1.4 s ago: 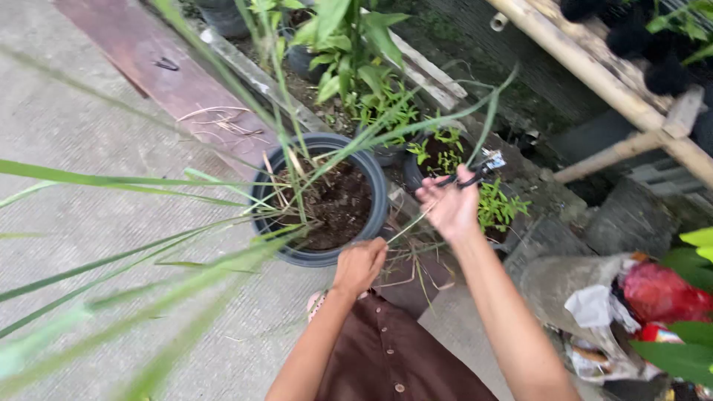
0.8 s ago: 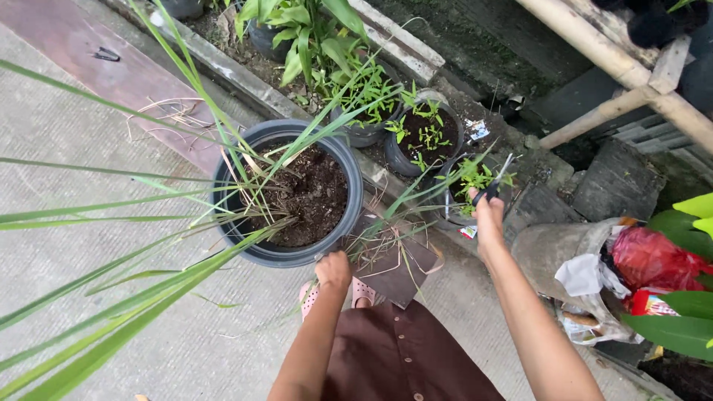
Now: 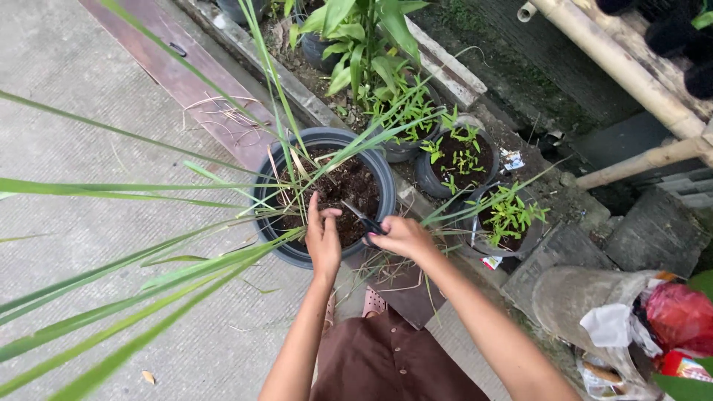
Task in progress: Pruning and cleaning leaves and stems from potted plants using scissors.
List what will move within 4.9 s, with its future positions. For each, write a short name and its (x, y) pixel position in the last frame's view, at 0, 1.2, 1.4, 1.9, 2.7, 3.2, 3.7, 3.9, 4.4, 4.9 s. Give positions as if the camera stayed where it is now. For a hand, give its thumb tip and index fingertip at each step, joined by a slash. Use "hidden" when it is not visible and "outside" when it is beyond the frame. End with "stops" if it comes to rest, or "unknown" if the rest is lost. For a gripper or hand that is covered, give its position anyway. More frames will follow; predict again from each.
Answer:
black-handled scissors: (365, 221) (329, 215) (325, 210) (326, 209) (443, 208) (454, 237) (517, 211) (524, 217) (466, 217) (368, 206)
dry tan lemongrass leaf: hidden hidden hidden (298, 181) (348, 188) (369, 211) (385, 227) (404, 241) hidden hidden
left hand: (328, 215)/(312, 191) (308, 189)/(307, 182) (301, 192)/(302, 187) (302, 196)/(305, 192) (372, 235)/(373, 235) (395, 283)/(390, 287) (372, 278)/(368, 280) (350, 276)/(345, 273) (360, 270)/(349, 259) (345, 242)/(350, 240)
right hand: (368, 238)/(388, 240) (325, 226)/(349, 226) (325, 227)/(347, 229) (329, 225)/(347, 222) (440, 224)/(442, 231) (442, 243)/(439, 256) (513, 198)/(495, 213) (510, 210)/(498, 223) (459, 233)/(479, 240) (359, 216)/(375, 230)

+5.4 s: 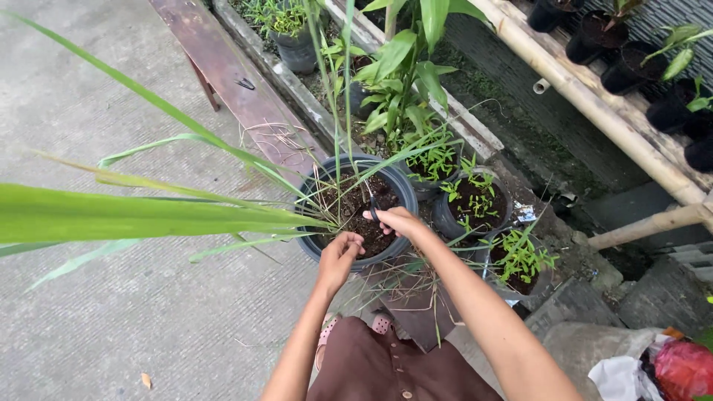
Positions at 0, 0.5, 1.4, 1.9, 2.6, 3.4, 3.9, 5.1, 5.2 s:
black-handled scissors: (372, 205) (366, 196) (469, 224) (513, 204) (519, 240) (387, 188) (378, 185) (430, 188) (414, 202)
long green lemongrass leaf: hidden hidden (341, 150) (498, 199) (451, 248) hidden hidden hidden hidden
left hand: (357, 243)/(361, 240) (361, 241)/(366, 238) (392, 213)/(382, 196) (447, 271)/(444, 255) (382, 296)/(373, 281) (369, 215)/(373, 214) (366, 220)/(370, 217) (356, 234)/(360, 231) (342, 231)/(346, 228)
right hand: (366, 213)/(382, 227) (362, 209)/(377, 222) (458, 232)/(461, 245) (505, 195)/(490, 210) (511, 234)/(508, 243) (380, 195)/(394, 215) (372, 192)/(390, 206) (421, 198)/(417, 209) (409, 209)/(411, 215)

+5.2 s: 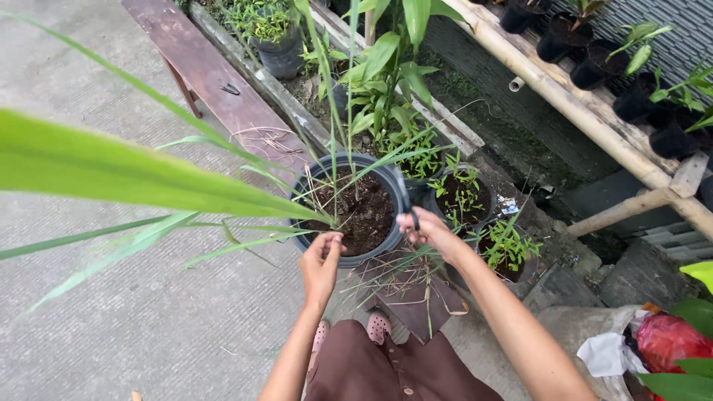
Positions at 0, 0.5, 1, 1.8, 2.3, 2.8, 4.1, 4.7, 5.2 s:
black-handled scissors: (408, 207) (342, 261) (311, 237) (322, 232) (371, 270) (368, 270) (447, 155) (677, 197) (506, 263)
broad green leaf blade piece: hidden hidden (165, 174) (165, 174) (165, 174) (165, 174) (165, 174) (459, 301) (514, 265)
left hand: (339, 239)/(342, 236) (289, 230)/(278, 239) (268, 226)/(267, 221) (264, 233)/(265, 227) (306, 258)/(312, 250) (321, 231)/(326, 227) (321, 250)/(325, 243) (320, 259)/(324, 248) (310, 266)/(316, 256)
right hand: (403, 214)/(406, 220) (336, 277)/(359, 281) (300, 248)/(324, 261) (326, 240)/(340, 250) (364, 288)/(385, 296) (357, 286)/(376, 295) (438, 145)/(432, 152) (627, 186)/(671, 209) (486, 264)/(497, 288)

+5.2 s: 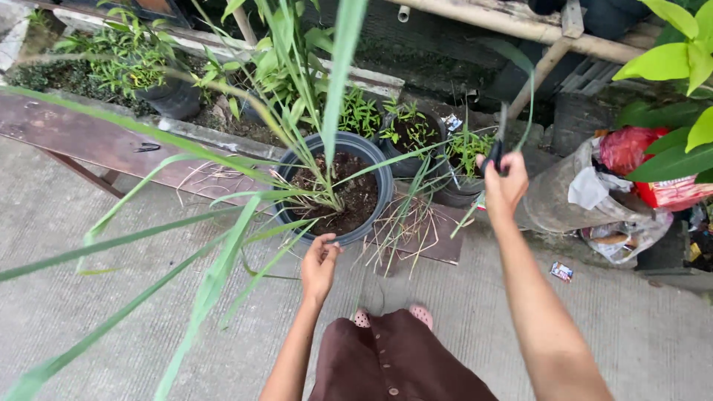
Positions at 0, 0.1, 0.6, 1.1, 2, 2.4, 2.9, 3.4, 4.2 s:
black-handled scissors: (498, 146) (497, 166) (412, 216) (369, 242) (341, 230) (351, 219) (351, 221) (346, 217) (341, 216)
broad green leaf blade piece: (527, 117) (514, 149) (422, 181) (416, 185) hidden hidden hidden hidden hidden
bunch of dry strands and thin leaves: hidden hidden hidden hidden (305, 258) (319, 266) (305, 279) (306, 278) (268, 243)
left hand: (336, 246)/(335, 236) (329, 252)/(327, 242) (330, 262)/(329, 252) (302, 234)/(298, 228) (299, 254)/(299, 255) (316, 269)/(316, 271) (311, 275)/(313, 280) (306, 273)/(307, 284) (263, 249)/(271, 245)
right hand: (483, 156)/(501, 170) (483, 176)/(494, 189) (406, 227)/(421, 224) (370, 260)/(386, 258) (337, 234)/(366, 241) (339, 233)/(354, 232) (345, 222)/(356, 228) (342, 229)/(356, 227) (328, 221)/(345, 231)

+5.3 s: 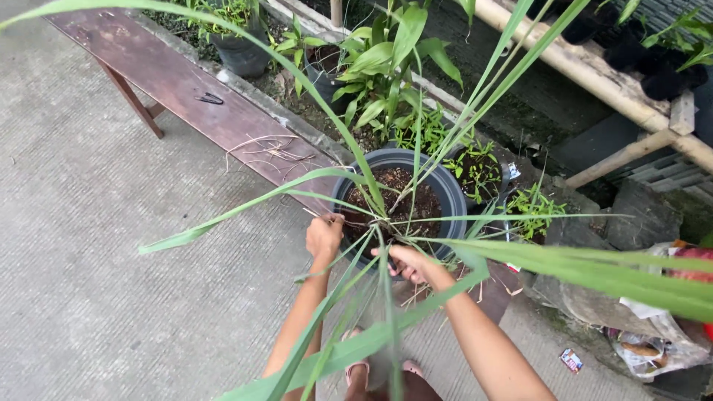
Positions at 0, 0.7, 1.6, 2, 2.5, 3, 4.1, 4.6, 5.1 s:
black-handled scissors: (390, 256) (384, 252) (391, 248) (404, 250) (404, 254) (406, 252) (393, 247) (393, 251) (402, 250)
bunch of dry strands and thin leaves: (325, 216) (325, 227) (310, 222) (346, 242) (366, 218) (367, 224) (340, 239) stops
left hand: (341, 218)/(341, 219) (341, 224)/(342, 229) (317, 228)/(317, 241) (360, 241)/(365, 246) (379, 222)/(375, 222) (383, 228)/(387, 225) (364, 235)/(362, 238) stops
right hand: (375, 252)/(393, 267) (368, 239)/(382, 259) (384, 249)/(392, 260) (398, 247)/(402, 258) (394, 253)/(409, 267) (408, 250)/(399, 257) (397, 242)/(388, 247) (377, 244)/(393, 259) (398, 240)/(396, 250)

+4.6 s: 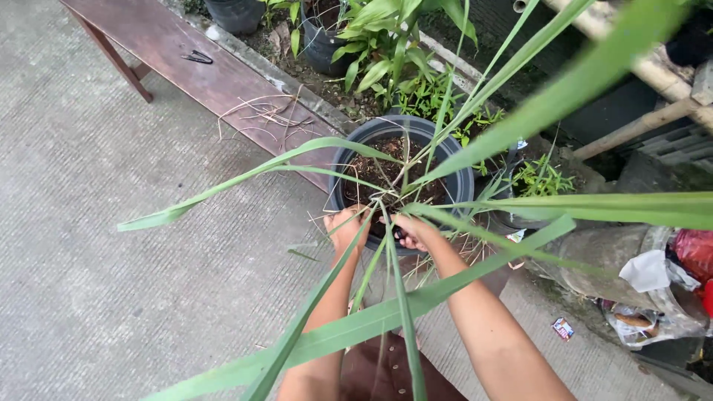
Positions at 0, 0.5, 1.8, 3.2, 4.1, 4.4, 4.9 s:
black-handled scissors: (396, 227) (405, 227) (404, 227) (633, 295) (622, 276) (578, 276) (547, 266)
bunch of dry strands and thin leaves: (340, 214) (336, 217) (329, 220) (599, 365) (478, 269) (434, 243) (448, 237)
left hand: (369, 212)/(367, 216) (364, 213)/(362, 214) (347, 224)/(344, 222) (590, 358)/(583, 369) (485, 281)/(481, 291) (438, 248)/(427, 247) (444, 248)/(430, 223)
right hand: (379, 221)/(396, 236) (402, 216)/(398, 226) (405, 223)/(404, 231) (660, 298)/(580, 314) (631, 264)/(596, 274) (580, 265)/(553, 278) (542, 266)/(524, 279)

